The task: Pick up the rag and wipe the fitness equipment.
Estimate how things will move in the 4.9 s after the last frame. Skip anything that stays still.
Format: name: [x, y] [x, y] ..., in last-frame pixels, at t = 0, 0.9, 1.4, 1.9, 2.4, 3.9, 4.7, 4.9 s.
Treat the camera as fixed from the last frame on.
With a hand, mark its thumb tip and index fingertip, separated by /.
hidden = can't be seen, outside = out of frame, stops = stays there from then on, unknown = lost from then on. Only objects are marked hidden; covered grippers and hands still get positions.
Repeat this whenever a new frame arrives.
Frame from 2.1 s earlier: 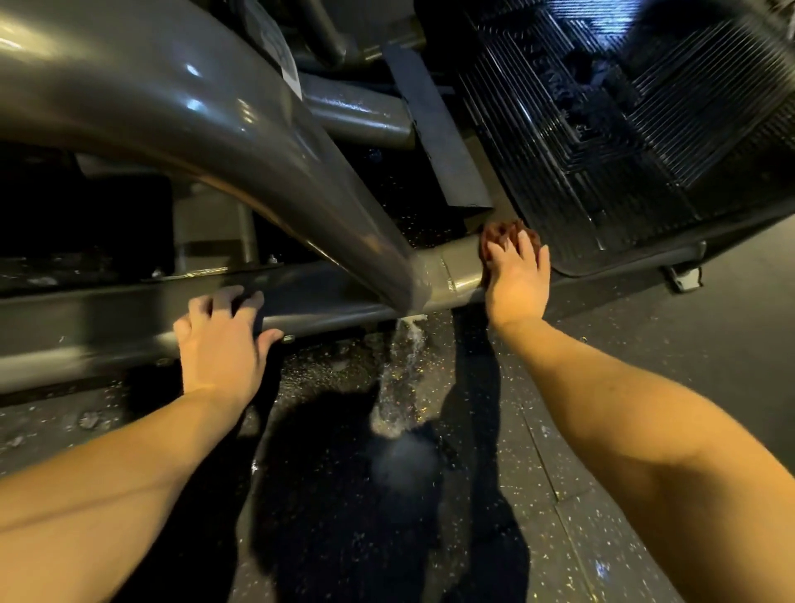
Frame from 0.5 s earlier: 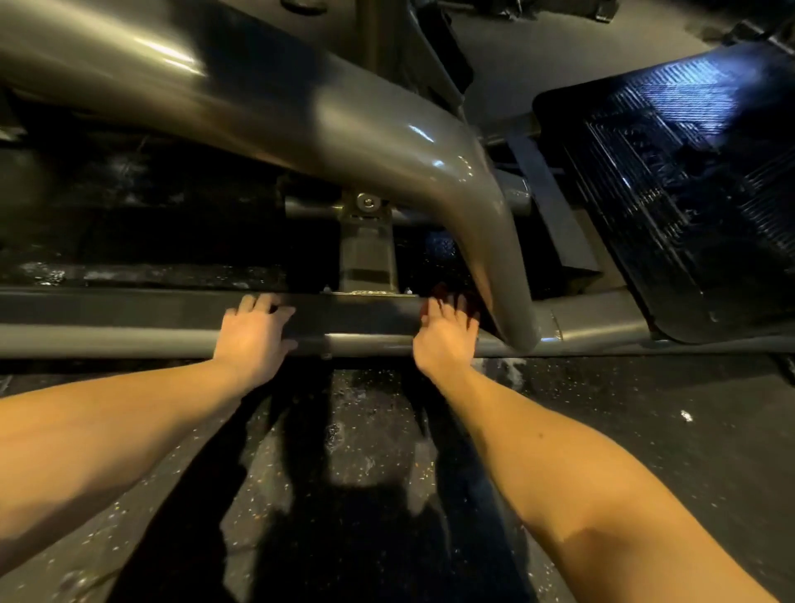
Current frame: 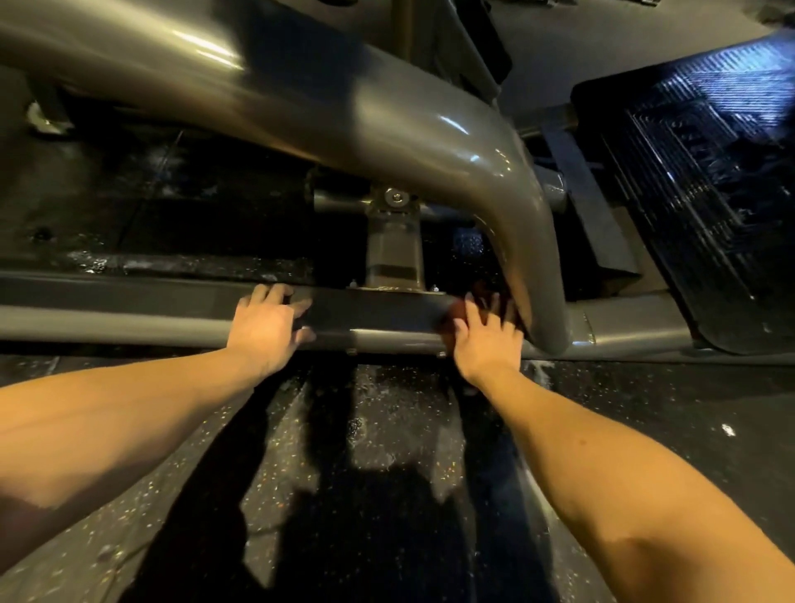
reddish-brown rag: [465, 317] [431, 399] [446, 461] [411, 436] [415, 399] [425, 424] [418, 420] [417, 421]
left hand: [313, 332]/[308, 297] [361, 365]/[368, 326] [428, 430]/[433, 416] [410, 368]/[394, 388] [395, 343]/[374, 364] [388, 340]/[374, 386] [388, 346]/[381, 365] [385, 337]/[380, 364]
right hand: [463, 322]/[476, 296] [442, 391]/[438, 360] [455, 421]/[436, 437] [443, 442]/[429, 430] [455, 396]/[446, 409] [490, 394]/[469, 412] [489, 427]/[487, 445] [486, 436]/[483, 433]

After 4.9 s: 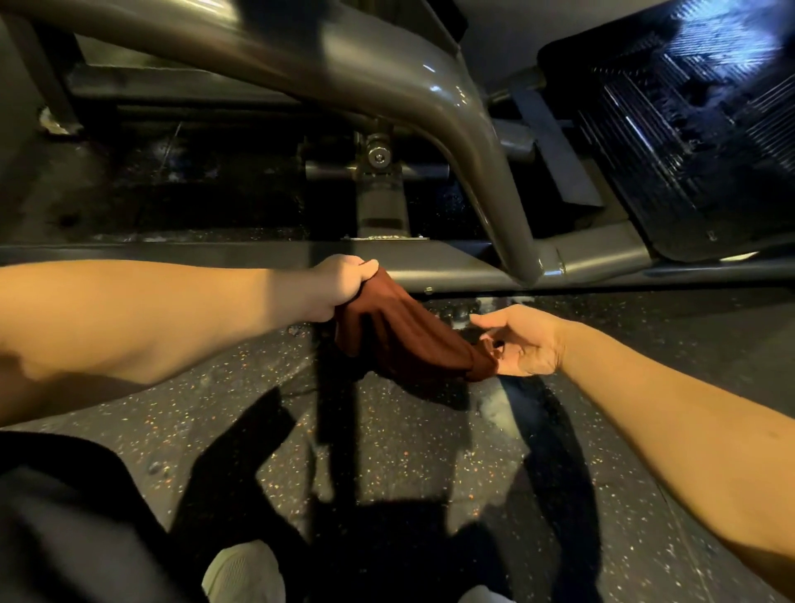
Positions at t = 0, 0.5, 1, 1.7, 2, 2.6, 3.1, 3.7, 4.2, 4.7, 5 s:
reddish-brown rag: [407, 329] [401, 305] [422, 323] [428, 327] [426, 325] [421, 341] [400, 335] [398, 307] [383, 255] [388, 239] [384, 202]
left hand: [375, 264]/[372, 283] [382, 236]/[383, 254] [370, 259]/[355, 269] [370, 309]/[367, 301] [386, 298]/[372, 306] [410, 295]/[384, 298] [412, 317]/[401, 300] [361, 277]/[361, 270] [333, 270]/[323, 239] [305, 278]/[299, 244] [257, 272]/[246, 244]
right hand: [464, 331]/[467, 342] [468, 331]/[461, 308] [487, 314]/[506, 289] [465, 335]/[464, 326] [478, 317]/[494, 323] [446, 307]/[447, 318] [441, 301]/[413, 308] [408, 289]/[415, 287] [372, 280]/[371, 244] [369, 244]/[384, 222] [370, 209]/[384, 192]

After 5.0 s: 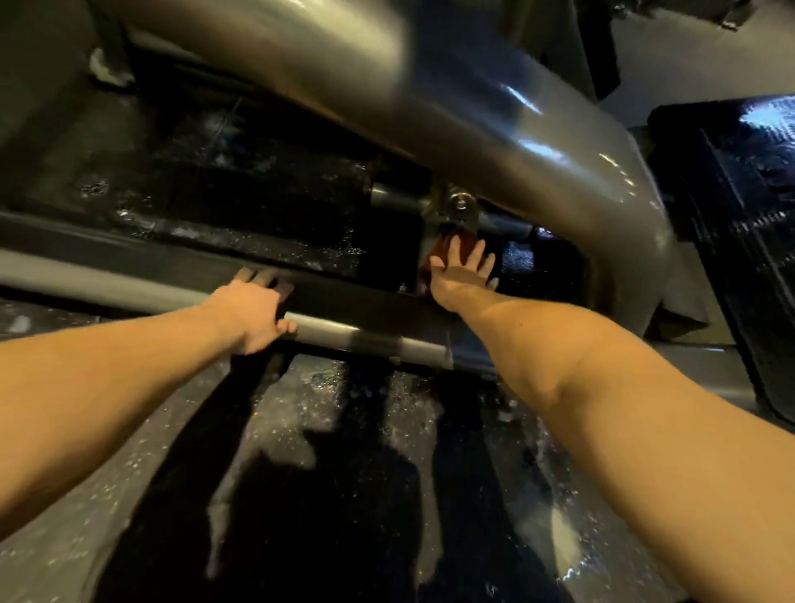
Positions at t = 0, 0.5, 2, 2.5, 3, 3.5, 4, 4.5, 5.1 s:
reddish-brown rag: [452, 255] [438, 267] [440, 289] [530, 348] [397, 327] [358, 316] [332, 314] [269, 297] [324, 308]
left hand: [295, 320]/[288, 279] [294, 329]/[288, 275] [296, 323]/[290, 272] [296, 326]/[290, 273] [293, 326]/[288, 274] [220, 313]/[191, 267] [203, 303]/[185, 260] [178, 303]/[163, 270] [154, 299]/[127, 262]
right hand: [435, 260]/[454, 241] [422, 281]/[424, 256] [414, 309]/[427, 282] [519, 354]/[547, 338] [372, 355]/[381, 303] [329, 347]/[335, 291] [337, 349]/[307, 303] [254, 338]/[246, 277] [295, 333]/[325, 286]

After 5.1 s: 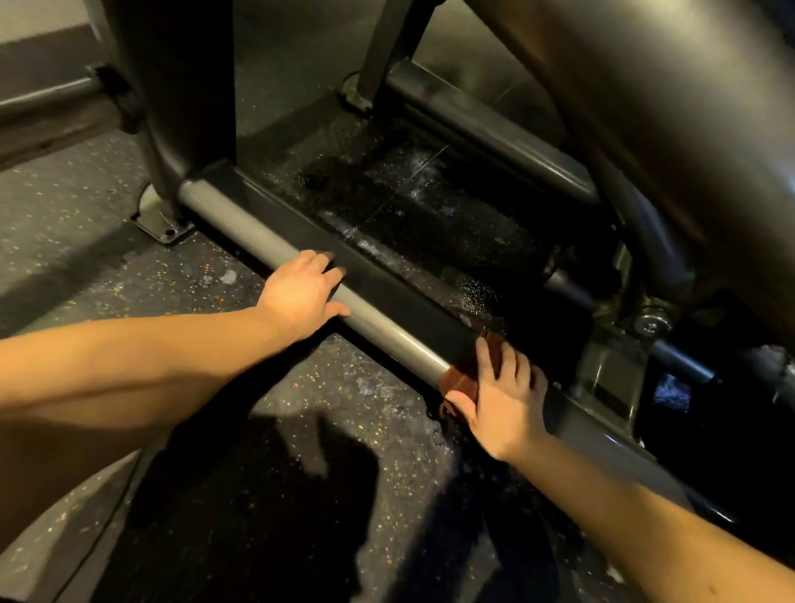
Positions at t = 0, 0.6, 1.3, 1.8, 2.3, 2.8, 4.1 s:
reddish-brown rag: [482, 374] [431, 345] [346, 282] [402, 322] [343, 281] [299, 252] [270, 217]
left hand: [349, 304]/[339, 264] [303, 264]/[290, 238] [278, 250]/[262, 210] [272, 247]/[261, 212] [268, 246]/[258, 213] [267, 243]/[261, 214] [296, 243]/[272, 247]
right hand: [451, 387]/[486, 351] [422, 355]/[439, 310] [340, 263]/[354, 239] [389, 363]/[400, 316] [342, 322]/[332, 267] [289, 267]/[304, 220] [332, 277]/[343, 245]

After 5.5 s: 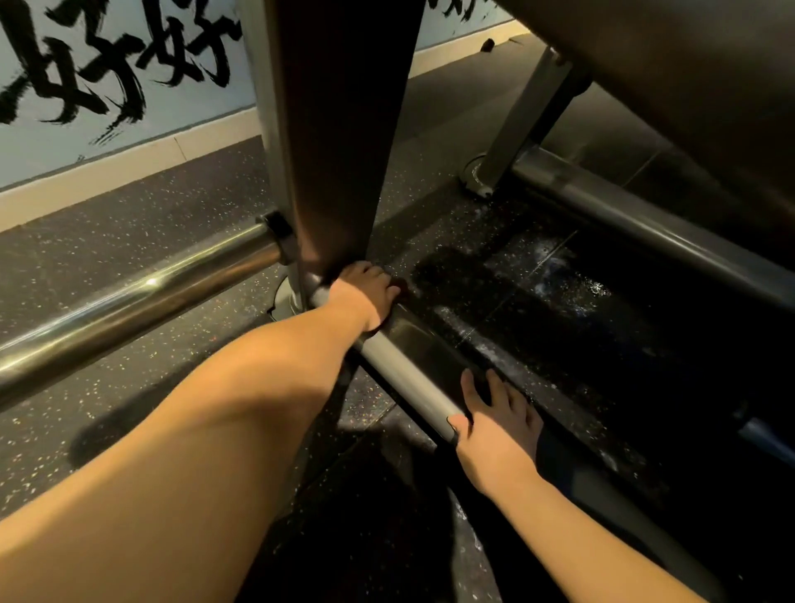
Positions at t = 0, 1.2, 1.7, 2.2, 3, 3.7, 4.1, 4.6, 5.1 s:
reddish-brown rag: [376, 296] [422, 400] [436, 425] [291, 411] [127, 274] [235, 263] [117, 311] [69, 329] [144, 290]
left hand: [395, 287]/[385, 284] [456, 399]/[406, 376] [434, 410]/[410, 380] [281, 439]/[297, 350] outside outside outside outside outside
right hand: [457, 409]/[469, 367] [517, 454]/[522, 405] [480, 421]/[490, 401] [301, 381]/[301, 381] [81, 227]/[104, 215] [163, 304]/[164, 269] [92, 310]/[108, 269] [40, 336]/[123, 290] [120, 291]/[174, 254]

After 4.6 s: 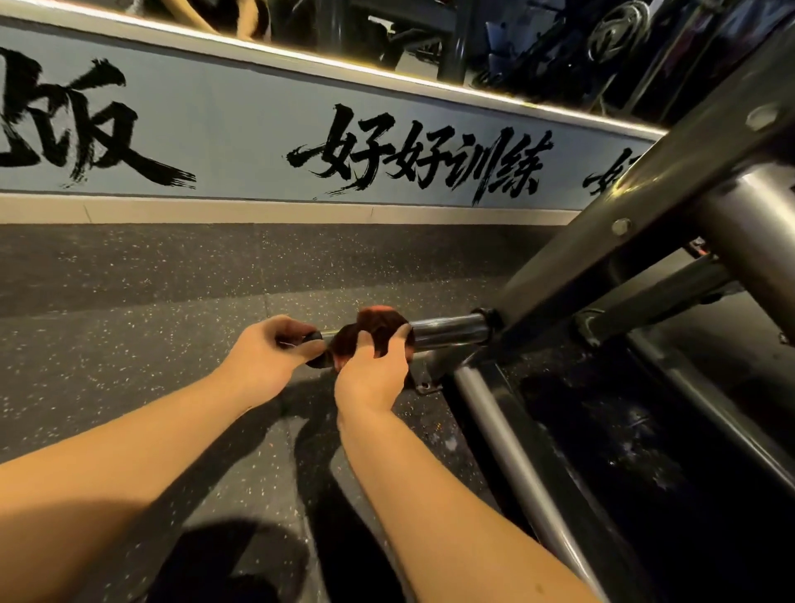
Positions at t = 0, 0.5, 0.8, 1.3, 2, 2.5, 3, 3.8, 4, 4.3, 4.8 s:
reddish-brown rag: [371, 334] [416, 330] [382, 337] [338, 335] [355, 343] [397, 340] [305, 346] [374, 337] [437, 330] [344, 348] [432, 338]
left hand: [323, 344]/[319, 331] [320, 343]/[316, 332] [321, 344]/[318, 331] [319, 346]/[304, 330] [301, 341]/[303, 330] [302, 342]/[303, 330] [300, 352]/[300, 347] [306, 350]/[305, 341] [304, 351]/[310, 337] [305, 349]/[319, 337] [303, 351]/[301, 340]
right hand: [364, 334]/[403, 324] [411, 326]/[437, 315] [395, 336]/[420, 320] [331, 325]/[322, 322] [343, 360]/[345, 345] [396, 342]/[401, 343] [307, 321]/[299, 340] [380, 341]/[379, 332] [445, 333]/[450, 331] [342, 361]/[353, 362] [390, 318]/[403, 318]

